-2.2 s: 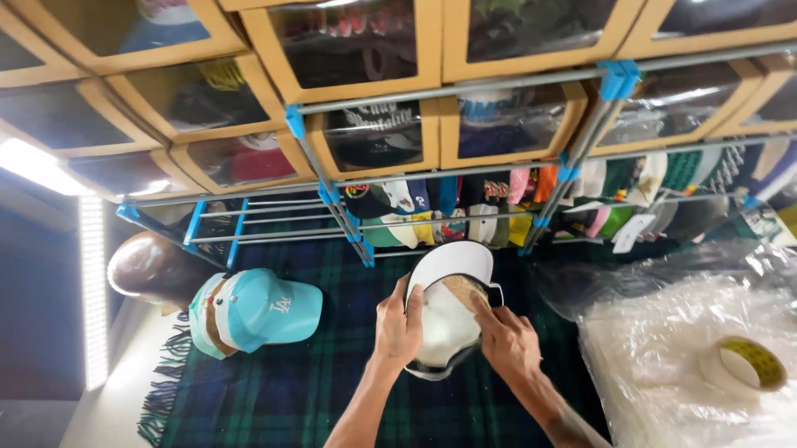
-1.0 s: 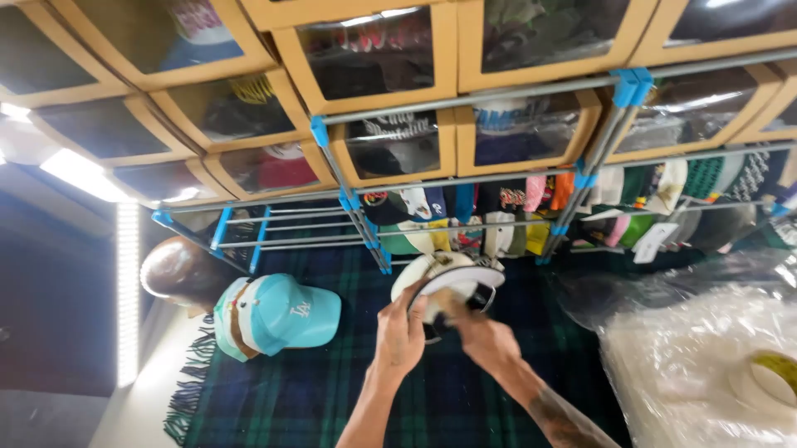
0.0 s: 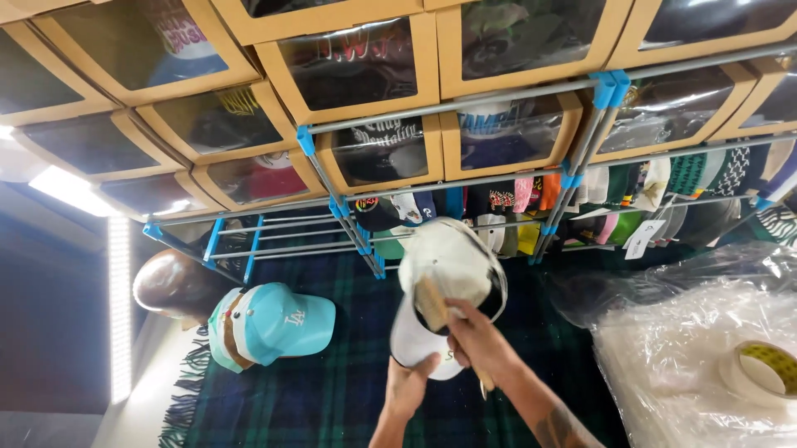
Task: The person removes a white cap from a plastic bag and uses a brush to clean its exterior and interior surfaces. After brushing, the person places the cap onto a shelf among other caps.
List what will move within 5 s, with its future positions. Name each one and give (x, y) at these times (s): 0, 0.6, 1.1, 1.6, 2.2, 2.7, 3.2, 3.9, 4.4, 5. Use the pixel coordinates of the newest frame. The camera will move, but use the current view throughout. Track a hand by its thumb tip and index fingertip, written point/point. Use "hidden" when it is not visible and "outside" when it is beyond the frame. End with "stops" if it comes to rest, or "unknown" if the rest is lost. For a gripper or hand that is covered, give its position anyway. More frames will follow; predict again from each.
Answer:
white cap with black brim: (443, 292) (441, 309) (461, 339) (440, 336) (441, 350) (455, 345) (463, 362) (438, 352) (425, 341) (432, 345)
wooden brush: (448, 326) (469, 364) (483, 383) (491, 345) (535, 337) (542, 368) stops
left hand: (440, 353)/(428, 330) (422, 367)/(428, 347) (409, 384)/(419, 355) (381, 359)/(399, 342) (375, 376)/(396, 357) (417, 363)/(428, 359) (413, 312)/(416, 340) (415, 310)/(404, 297) (395, 289)/(414, 272) (436, 296)/(435, 270)
right hand: (451, 314)/(440, 310) (456, 322)/(441, 306) (470, 360)/(463, 349) (507, 351)/(501, 328) (533, 344)/(531, 318) (490, 388)/(507, 348) (470, 304)/(478, 329) (462, 321)/(469, 310) (449, 392)/(446, 383) (441, 402)/(437, 384)

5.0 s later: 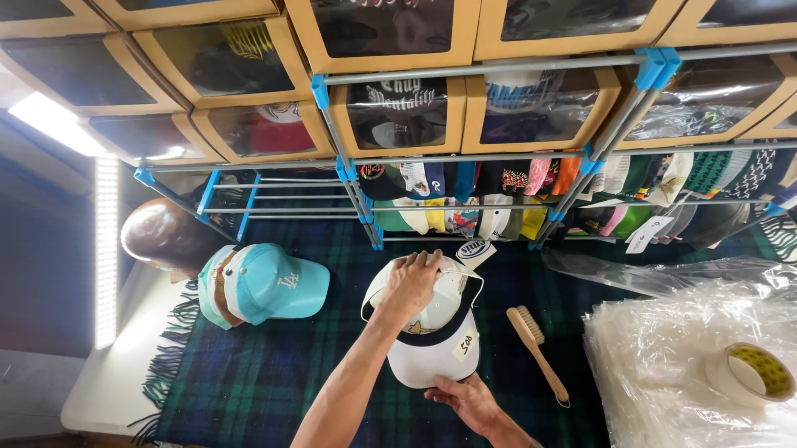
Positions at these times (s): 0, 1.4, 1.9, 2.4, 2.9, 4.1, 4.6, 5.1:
white cap with black brim: (430, 321) (451, 275) (430, 274) (460, 278) (455, 258) (443, 281) (443, 267) (449, 275)
wooden brush: (538, 352) (475, 309) (477, 309) (453, 320) (466, 324) (480, 367) (433, 333) (469, 322)
left hand: (439, 273)/(440, 247) (433, 319)/(433, 319) (418, 307)/(425, 312) (421, 307)/(424, 299) (406, 324)/(410, 311) (426, 321)/(425, 294) (413, 291)/(423, 272) (432, 291)/(440, 274)
right hand: (434, 377)/(430, 359) (475, 326)/(482, 300) (468, 337)/(480, 309) (455, 321)/(445, 309) (471, 311)/(455, 318) (467, 329)/(454, 346) (443, 342)/(435, 315) (483, 343)/(476, 317)

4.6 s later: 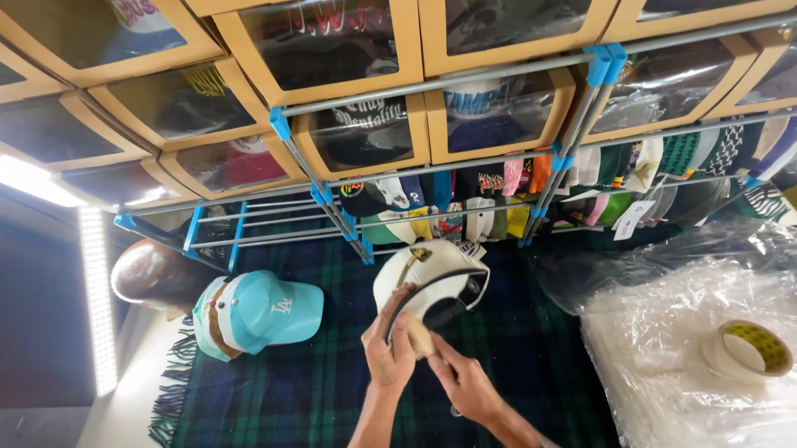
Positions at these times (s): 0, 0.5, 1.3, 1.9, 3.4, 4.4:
white cap with black brim: (427, 286) (435, 293) (424, 327) (412, 316) (429, 316) (433, 300)
wooden brush: (427, 351) (466, 333) (490, 347) (481, 305) (501, 304) (426, 320)
left hand: (400, 314)/(408, 293) (420, 311)/(426, 293) (379, 364)/(408, 323) (412, 353)/(406, 327) (417, 364)/(417, 368) (407, 333)/(411, 323)
right hand: (438, 359)/(430, 331) (483, 354)/(473, 327) (468, 353)/(470, 336) (484, 332)/(488, 303) (512, 312)/(502, 297) (442, 335)/(437, 306)

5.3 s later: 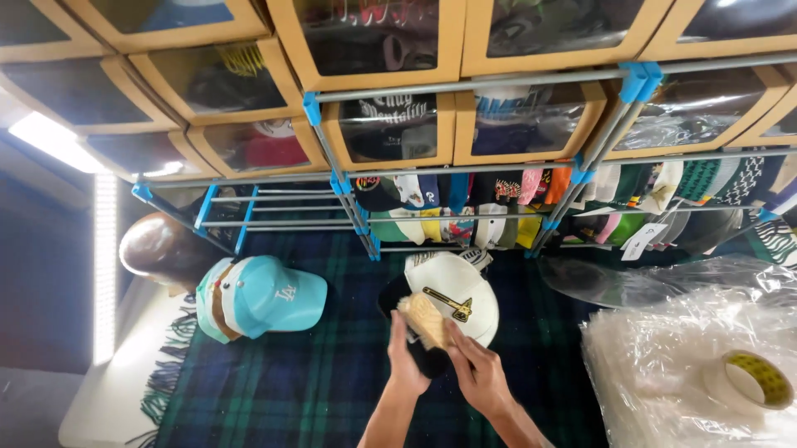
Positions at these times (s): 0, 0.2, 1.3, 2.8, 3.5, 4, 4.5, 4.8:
white cap with black brim: (445, 307) (422, 301) (412, 338) (429, 332) (405, 346) (415, 347) (401, 314) (416, 279)
wooden brush: (438, 333) (469, 358) (456, 326) (456, 316) (434, 361) (462, 313) (435, 352) (469, 354)
left hand: (392, 310)/(432, 293) (366, 306)/(409, 288) (389, 345)/(426, 315) (405, 315)/(436, 332) (371, 312)/(391, 303) (400, 332)/(419, 322) (425, 332)/(417, 305) (384, 311)/(403, 292)
right hand: (455, 352)/(451, 322) (476, 368)/(473, 341) (465, 340)/(466, 314) (472, 334)/(471, 307) (451, 370)/(441, 342) (472, 331)/(475, 306) (454, 365)/(452, 339) (478, 372)/(480, 344)

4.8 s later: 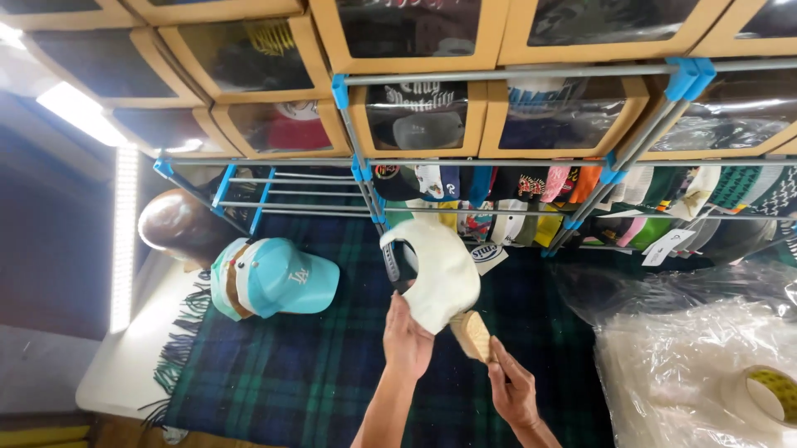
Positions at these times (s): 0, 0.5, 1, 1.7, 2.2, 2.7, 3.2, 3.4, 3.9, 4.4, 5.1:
white cap with black brim: (431, 271) (405, 292) (441, 303) (448, 315) (438, 315) (440, 328) (451, 338) (441, 334) (467, 327) (472, 346) (465, 340)
wooden brush: (482, 348) (529, 346) (542, 371) stops
left hand: (398, 302)/(417, 284) (391, 304)/(402, 284) (446, 328)/(446, 304) (451, 313)/(456, 303) (463, 348)/(464, 301) (439, 345)/(448, 314) (426, 325)/(441, 297) (470, 364)/(463, 320) (429, 321)/(454, 319) (445, 359)/(469, 340) (416, 308)/(435, 304)
right hand: (489, 366)/(492, 339) (527, 359)/(536, 336) (448, 373)/(457, 344) (461, 358)/(451, 357) (468, 357)/(474, 371) (473, 359)/(465, 362) (479, 358)/(485, 370) (470, 358)/(476, 377) (441, 370)/(446, 335) (504, 294)/(500, 309) (506, 331)/(500, 330)

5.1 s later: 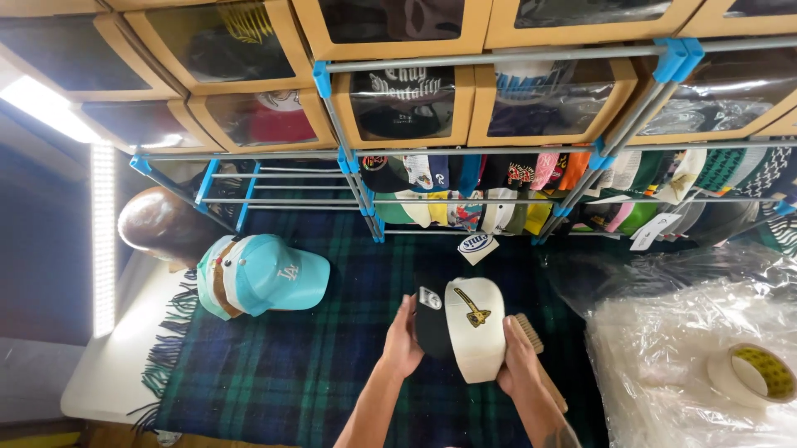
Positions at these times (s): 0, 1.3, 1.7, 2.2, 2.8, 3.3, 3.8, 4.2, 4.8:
white cap with black brim: (461, 327) (459, 333) (456, 328) (441, 343) (355, 335) (254, 227) (289, 192) (340, 177) (357, 172)
left hand: (411, 297)/(431, 292) (427, 365)/(428, 359) (493, 411)/(467, 347) (416, 379)/(418, 363) (340, 378)/(337, 367) (232, 258)/(224, 249) (264, 206)/(259, 200) (300, 178)/(299, 174) (340, 170)/(330, 157)
right hand: (501, 318)/(495, 317) (500, 325)/(494, 315) (484, 319)/(483, 307) (490, 320)/(484, 324) (388, 307)/(386, 306) (351, 236)/(350, 228) (383, 198)/(380, 198) (367, 164)/(369, 153) (377, 159)/(379, 164)

